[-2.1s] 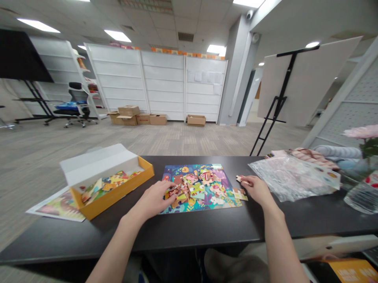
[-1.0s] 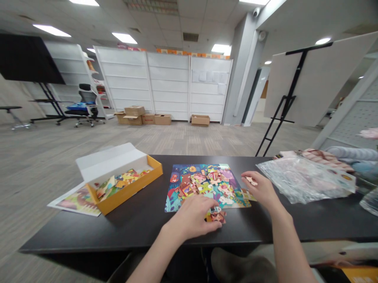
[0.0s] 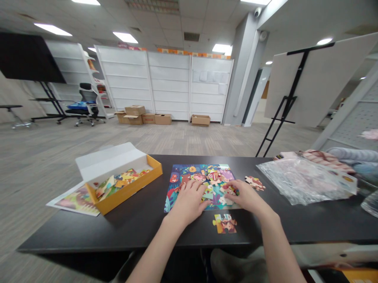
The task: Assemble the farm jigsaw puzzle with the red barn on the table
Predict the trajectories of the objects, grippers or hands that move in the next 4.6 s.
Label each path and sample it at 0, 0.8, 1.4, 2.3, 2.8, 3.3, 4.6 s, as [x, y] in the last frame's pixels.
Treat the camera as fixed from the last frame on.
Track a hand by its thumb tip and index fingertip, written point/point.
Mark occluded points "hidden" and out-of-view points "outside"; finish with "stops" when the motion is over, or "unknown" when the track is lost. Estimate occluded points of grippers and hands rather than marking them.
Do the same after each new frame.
pale yellow edge puzzle piece: [230, 189] [256, 194] [257, 196] [257, 199] stops
yellow-green puzzle piece: hidden [198, 189] [174, 181] [169, 182] stops
dark red and orange puzzle piece: hidden hidden hidden [182, 188] [185, 190] [185, 193] [158, 197]
left hand: [211, 201]/[209, 190] [199, 196]/[201, 187] [171, 186]/[173, 180] [186, 193]/[184, 187] [190, 197]/[187, 191] [190, 205]/[187, 194] [157, 206]/[160, 193]
right hand: [227, 194]/[225, 189] [252, 188]/[251, 184] [261, 186]/[258, 184] [214, 172]/[215, 170] [197, 175]/[200, 172] [194, 183]/[197, 176] [201, 186]/[200, 182]

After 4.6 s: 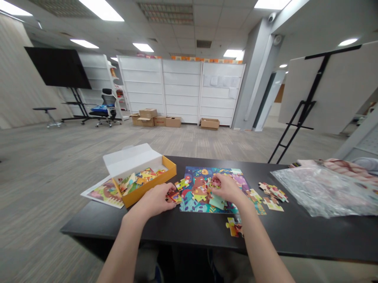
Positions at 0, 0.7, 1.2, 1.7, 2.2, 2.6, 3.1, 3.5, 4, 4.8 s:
yellow and pink patterned puzzle piece: [215, 184] [257, 185] [264, 187] hidden hidden hidden hidden hidden hidden hidden
left hand: [173, 204]/[176, 192] [172, 203]/[175, 191] [193, 194]/[193, 189] [204, 199]/[203, 192] [202, 202]/[204, 195] [201, 205]/[202, 197] [200, 196]/[200, 194] [203, 191]/[203, 185] [192, 184]/[191, 175] [194, 179]/[191, 169]
right hand: [214, 188]/[213, 184] [255, 185]/[256, 183] [264, 190]/[265, 187] [254, 187]/[256, 187] [226, 181]/[220, 179] [217, 188]/[206, 183] [217, 186]/[213, 180] [212, 180]/[214, 180] [208, 179]/[213, 181] [206, 176]/[205, 173]

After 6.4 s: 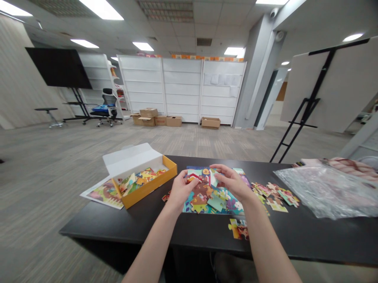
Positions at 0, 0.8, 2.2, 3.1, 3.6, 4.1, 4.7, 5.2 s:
sky and barn roof corner puzzle piece: [194, 178] [190, 178] [195, 175] [194, 175] [193, 175] [195, 175] [200, 170] [193, 170]
sky and barn roof edge puzzle piece: [213, 178] [206, 182] [207, 179] [206, 179] [204, 179] [207, 178] [210, 172] [201, 168]
left hand: [203, 178]/[196, 173] [199, 178]/[191, 170] [198, 174]/[195, 175] [203, 178]/[194, 174] [202, 178]/[194, 174] [202, 180]/[197, 176] [202, 185]/[195, 173] [184, 181]/[175, 166]
right hand: [213, 175]/[210, 169] [207, 179]/[208, 176] [209, 176]/[209, 177] [208, 177]/[206, 178] [205, 177]/[206, 177] [203, 179]/[205, 177] [203, 174]/[207, 170] [195, 170]/[198, 167]

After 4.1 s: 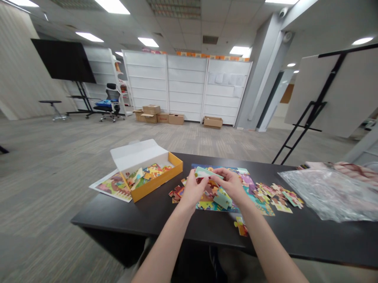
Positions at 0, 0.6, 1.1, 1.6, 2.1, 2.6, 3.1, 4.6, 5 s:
sky and barn roof corner puzzle piece: [202, 172] [208, 167] [199, 168] [199, 169] [196, 167] stops
sky and barn roof edge puzzle piece: [214, 175] [219, 169] [208, 166] [206, 168] [203, 168] stops
left hand: [209, 177]/[204, 173] [209, 183]/[202, 170] [191, 178]/[182, 162] [183, 172]/[178, 161] [185, 167]/[182, 160] [181, 166]/[178, 159] [180, 166]/[178, 160] [181, 168]/[181, 162] [181, 169]/[181, 163]
right hand: [211, 176]/[212, 175] [210, 171]/[213, 168] [200, 167]/[203, 165] [203, 170]/[200, 164] [198, 170]/[197, 167] stops

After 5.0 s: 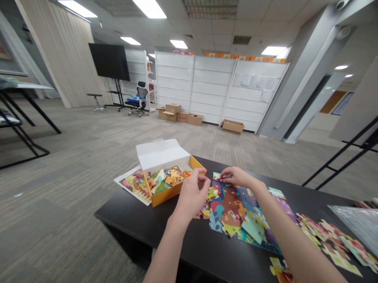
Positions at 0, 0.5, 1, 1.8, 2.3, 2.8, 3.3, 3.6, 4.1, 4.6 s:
yellow-green puzzle piece: [213, 193] [212, 193] [212, 194] [216, 191] [208, 189] [209, 188] [230, 190] [229, 193] hidden hidden
red barn window puzzle piece: hidden hidden hidden hidden [274, 203] [273, 207] [243, 197] [238, 205] [232, 193] [248, 184]
left hand: [208, 180]/[208, 173] [210, 199]/[211, 189] [206, 193]/[212, 186] [212, 194]/[216, 184] [204, 191]/[203, 184] [212, 188]/[212, 180] [234, 194]/[230, 183] [232, 192]/[228, 181] [233, 195]/[232, 191] [219, 199]/[220, 196]
right hand: [224, 181]/[221, 179] [224, 173]/[222, 170] [225, 172]/[221, 169] [280, 189]/[277, 191] [268, 206]/[271, 199] [269, 196]/[264, 192] [239, 185]/[234, 182] [238, 193]/[231, 185] [240, 195]/[234, 187] [253, 184]/[252, 182]

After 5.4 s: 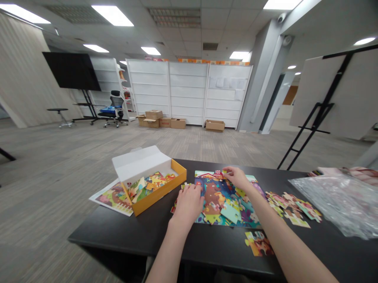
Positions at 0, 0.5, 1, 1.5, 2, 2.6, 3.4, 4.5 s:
red barn window puzzle piece: [219, 174] [213, 180] [211, 181] [216, 180] stops
left hand: [201, 197]/[202, 193] [201, 197]/[201, 192] [202, 198]/[202, 192] [201, 199]/[201, 193] [201, 199]/[201, 193] [201, 199]/[201, 194] [199, 197]/[199, 193] [221, 201]/[222, 202]
right hand: [224, 174]/[222, 171] [219, 179]/[218, 176] [215, 187]/[214, 178] [218, 187]/[219, 180] [220, 188]/[220, 179] [227, 188]/[223, 180] [240, 174]/[239, 171] [247, 190]/[248, 186]

